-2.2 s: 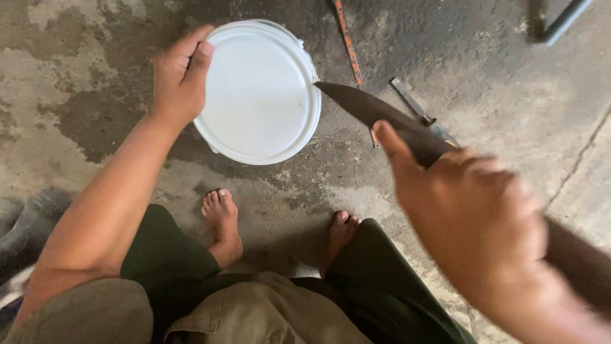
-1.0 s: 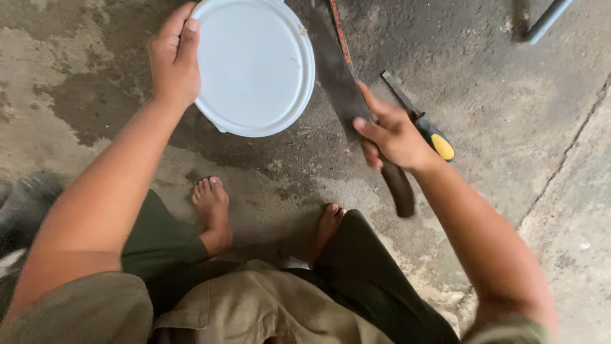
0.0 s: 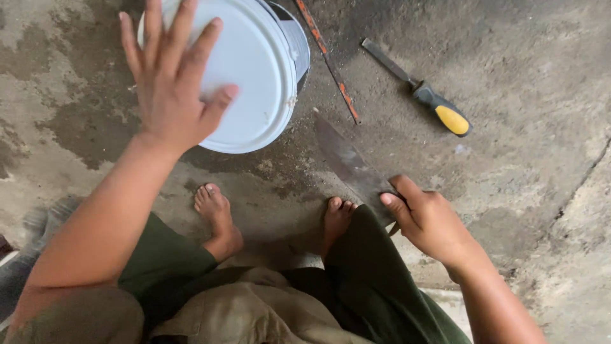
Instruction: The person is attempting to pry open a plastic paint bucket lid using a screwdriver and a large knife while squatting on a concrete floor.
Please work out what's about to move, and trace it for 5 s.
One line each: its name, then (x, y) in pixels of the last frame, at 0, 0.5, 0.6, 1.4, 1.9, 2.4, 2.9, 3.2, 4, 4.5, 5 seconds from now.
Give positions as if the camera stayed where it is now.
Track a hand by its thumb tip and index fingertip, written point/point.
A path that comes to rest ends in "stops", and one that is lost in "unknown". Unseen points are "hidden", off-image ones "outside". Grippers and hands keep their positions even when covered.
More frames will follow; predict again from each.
black-labeled paint bucket with white lid: (229, 73) (240, 77) (239, 81) (226, 75) (227, 116) (239, 134) (248, 134) (256, 130) (248, 133) stops
large knife with dark handle: (377, 191) (378, 182) (384, 187) (355, 185) (367, 123) (310, 129) (386, 108) (393, 153) (381, 181) (318, 152) (318, 145)
left hand: (223, 74)/(210, 19) (239, 82)/(215, 21) (242, 85)/(218, 24) (231, 70)/(189, 7) (208, 125)/(139, 94) (260, 136)/(244, 101) (288, 131)/(276, 117) (262, 102)/(259, 97) (244, 87)/(223, 78) (201, 91)/(176, 47) (200, 82)/(177, 50)
right hand: (385, 197)/(390, 190) (385, 197)/(367, 154) (393, 190)/(371, 157) (364, 190)/(355, 153) (355, 156)/(378, 113) (322, 164)/(326, 116) (390, 142)/(400, 100) (422, 169)/(386, 137) (410, 196)/(381, 161) (330, 182)/(335, 137) (324, 178)/(335, 132)

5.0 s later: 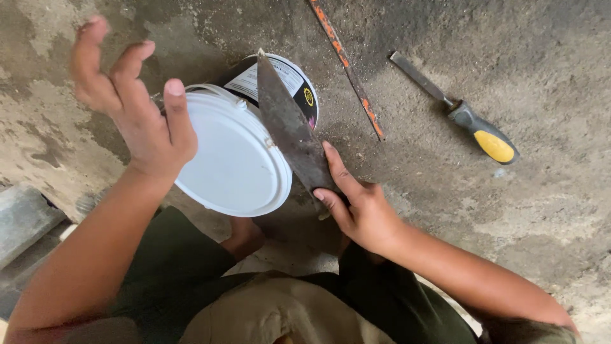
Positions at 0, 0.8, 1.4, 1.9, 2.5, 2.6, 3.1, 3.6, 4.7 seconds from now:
black-labeled paint bucket with white lid: (242, 139) (225, 166) (203, 179) (187, 183) (155, 213) (155, 213) (155, 213) (157, 184) (203, 131)
large knife with dark handle: (310, 158) (313, 180) (302, 175) (303, 162) (312, 182) (294, 191) (263, 192) (288, 183) (339, 197)
left hand: (173, 86)/(145, 47) (237, 220)/(255, 187) (239, 206)/(248, 184) (239, 194)/(248, 168) (202, 183)/(227, 158) (175, 178)/(192, 143) (189, 209)/(148, 129) (207, 188)/(163, 114) (220, 141)/(197, 87)
right hand: (318, 192)/(328, 145) (315, 193)/(324, 159) (310, 192)/(318, 165) (309, 182)/(321, 150) (307, 191)/(322, 168) (292, 195)/(316, 172) (254, 206)/(281, 185) (286, 202)/(310, 165) (356, 211)/(337, 177)

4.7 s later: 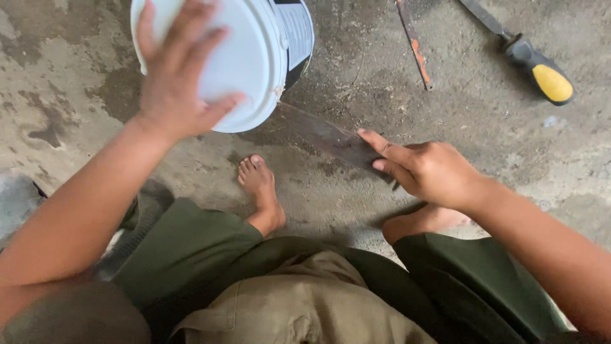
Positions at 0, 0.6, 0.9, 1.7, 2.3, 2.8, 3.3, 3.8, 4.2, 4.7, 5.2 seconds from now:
black-labeled paint bucket with white lid: (229, 55) (204, 63) (203, 59) (188, 65) (183, 62) (160, 64) (162, 53) (163, 42) (157, 42) (174, 4) outside
large knife with dark handle: (363, 153) (352, 162) (352, 168) (380, 145) (386, 142) (370, 93) (396, 61) (360, 64) (355, 43) outside (361, 0)
left hand: (236, 93)/(218, 24) (180, 47)/outside (182, 46)/outside (185, 48)/(143, 1) (186, 46)/(145, 4) (208, 75)/(127, 46) unknown
right hand: (380, 167)/(362, 130) (378, 182)/(362, 144) (366, 177)/(354, 145) (398, 157)/(376, 123) (418, 170)/(365, 121) (403, 133)/(378, 80) (455, 105)/(387, 54) (404, 107)/(366, 55) (360, 43)/outside (388, 5)/outside (350, 32)/outside

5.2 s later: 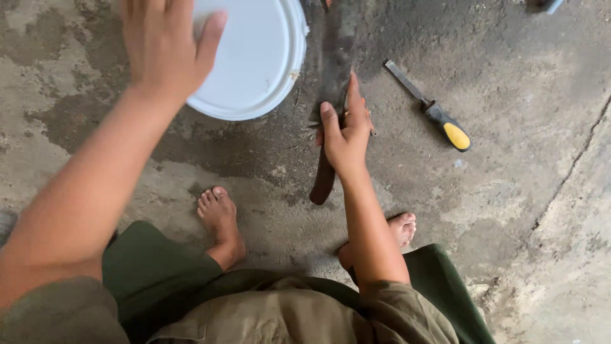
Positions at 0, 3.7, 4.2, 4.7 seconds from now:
black-labeled paint bucket with white lid: (237, 50) hidden hidden (212, 6)
large knife with dark handle: (334, 86) (246, 50) (289, 48) (304, 72)
right hand: (326, 105)/(356, 71) (275, 87)/(263, 62) (284, 95)/(307, 59) (307, 131)/(336, 71)

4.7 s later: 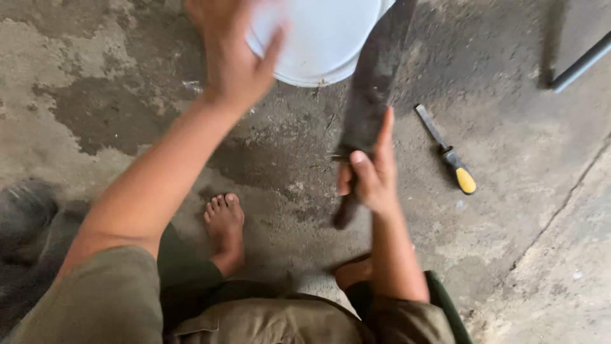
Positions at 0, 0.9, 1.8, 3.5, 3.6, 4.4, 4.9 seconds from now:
black-labeled paint bucket with white lid: (313, 27) (345, 49) (343, 57) hidden (311, 29) (304, 108) (321, 112)
large knife with dark handle: (368, 100) (354, 183) (355, 182) (532, 153) (465, 126) (420, 186) (427, 167)
left hand: (308, 48)/(297, 28) (320, 86)/(320, 84) (321, 84)/(321, 85) unknown
right hand: (357, 151)/(394, 106) (368, 211)/(367, 170) (368, 206)/(366, 168) (565, 176)/outside (466, 155)/(512, 90) (435, 218)/(437, 191) (447, 200)/(452, 179)

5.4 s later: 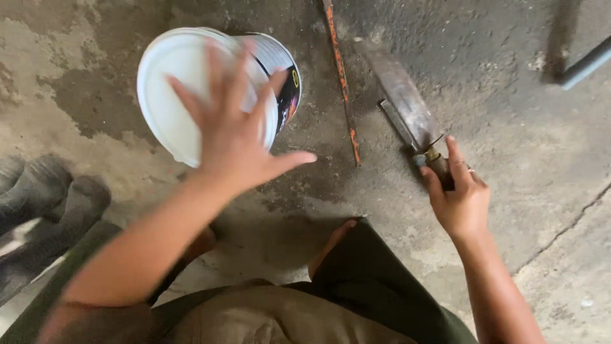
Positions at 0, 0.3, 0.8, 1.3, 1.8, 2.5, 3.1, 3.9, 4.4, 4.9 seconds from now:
black-labeled paint bucket with white lid: (218, 97) (214, 97) (145, 79) (169, 108) (156, 127) (147, 113) (147, 113) (148, 117) (144, 109) (167, 115)
large knife with dark handle: (415, 119) (431, 122) (432, 188) (335, 155) (262, 169) (310, 195) (337, 146) (316, 155) (302, 162) (276, 188)
left hand: (309, 142)/(265, 58) (272, 124)/(265, 82) (86, 85)/(73, 33) (162, 53)/(150, 41) (179, 112)/(169, 96) (187, 109)/(172, 90) (189, 107)/(176, 93) (204, 107)/(192, 94) (211, 121)/(176, 91) (217, 118)/(176, 94)
right hand: (426, 169)/(453, 137) (434, 176)/(466, 145) (436, 239)/(470, 206) (332, 214)/(351, 179) (272, 225)/(271, 186) (311, 267)/(324, 222) (361, 191)/(364, 140) unknown

